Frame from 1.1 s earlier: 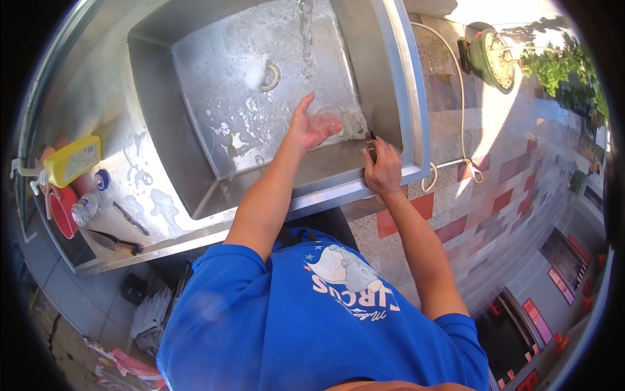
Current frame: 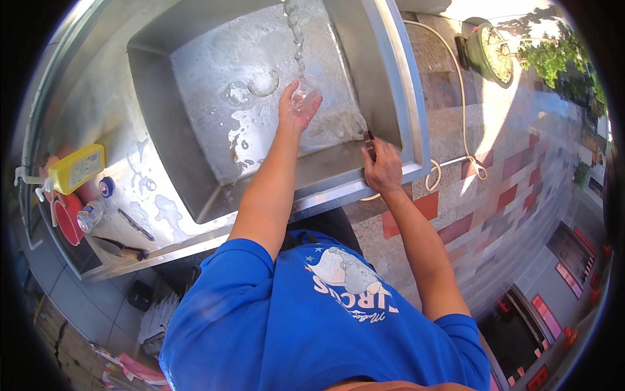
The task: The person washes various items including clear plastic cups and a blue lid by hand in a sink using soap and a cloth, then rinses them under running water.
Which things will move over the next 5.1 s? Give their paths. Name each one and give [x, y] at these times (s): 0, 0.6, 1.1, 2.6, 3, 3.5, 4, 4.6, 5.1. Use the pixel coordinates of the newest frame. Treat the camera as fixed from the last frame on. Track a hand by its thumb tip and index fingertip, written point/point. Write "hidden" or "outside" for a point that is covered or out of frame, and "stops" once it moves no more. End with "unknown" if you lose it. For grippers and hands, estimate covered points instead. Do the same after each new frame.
clear plastic cup: [305, 97] [300, 103] [296, 97] [317, 113] [312, 93] [315, 87] [308, 89] [285, 114] [287, 109]
dark round lid: [369, 146] [368, 144] [367, 145] [369, 148] [367, 144] [368, 144] [368, 144] [323, 89] [306, 63]
left hand: [291, 81]/[307, 86] [287, 83]/[297, 87] [304, 87]/[302, 87] [307, 87]/[322, 96] [328, 100]/[303, 93] [326, 95]/[289, 77] [324, 93]/[288, 86] [251, 93]/[282, 97] [302, 113]/[267, 95]
right hand: [365, 149]/[373, 142] [364, 149]/[372, 142] [364, 149]/[372, 142] [364, 150]/[372, 141] [363, 149]/[370, 141] [363, 148]/[368, 139] [364, 149]/[369, 140] [316, 84]/[314, 90] [312, 56]/[298, 64]

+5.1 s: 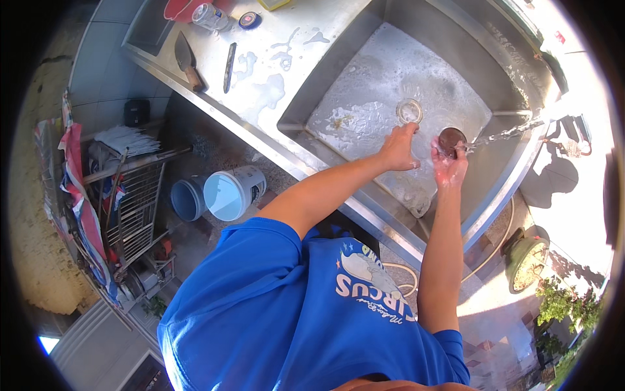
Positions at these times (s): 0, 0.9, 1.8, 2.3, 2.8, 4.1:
clear plastic cup: [414, 149] [433, 149] [438, 146] [434, 140] [433, 147] [411, 132]
dark round lid: [451, 142] [431, 201] [435, 208] [435, 199] [428, 209] [429, 147]
left hand: [418, 162]/[415, 127] [440, 165]/[429, 128] [442, 162]/[431, 128] [437, 158]/[430, 120] [438, 158]/[426, 132] [416, 153]/[409, 118]
right hand: [460, 143]/[446, 136] [429, 203]/[429, 198] [436, 208]/[433, 203] [435, 199]/[432, 196] [426, 205]/[426, 204] [429, 158]/[431, 149]

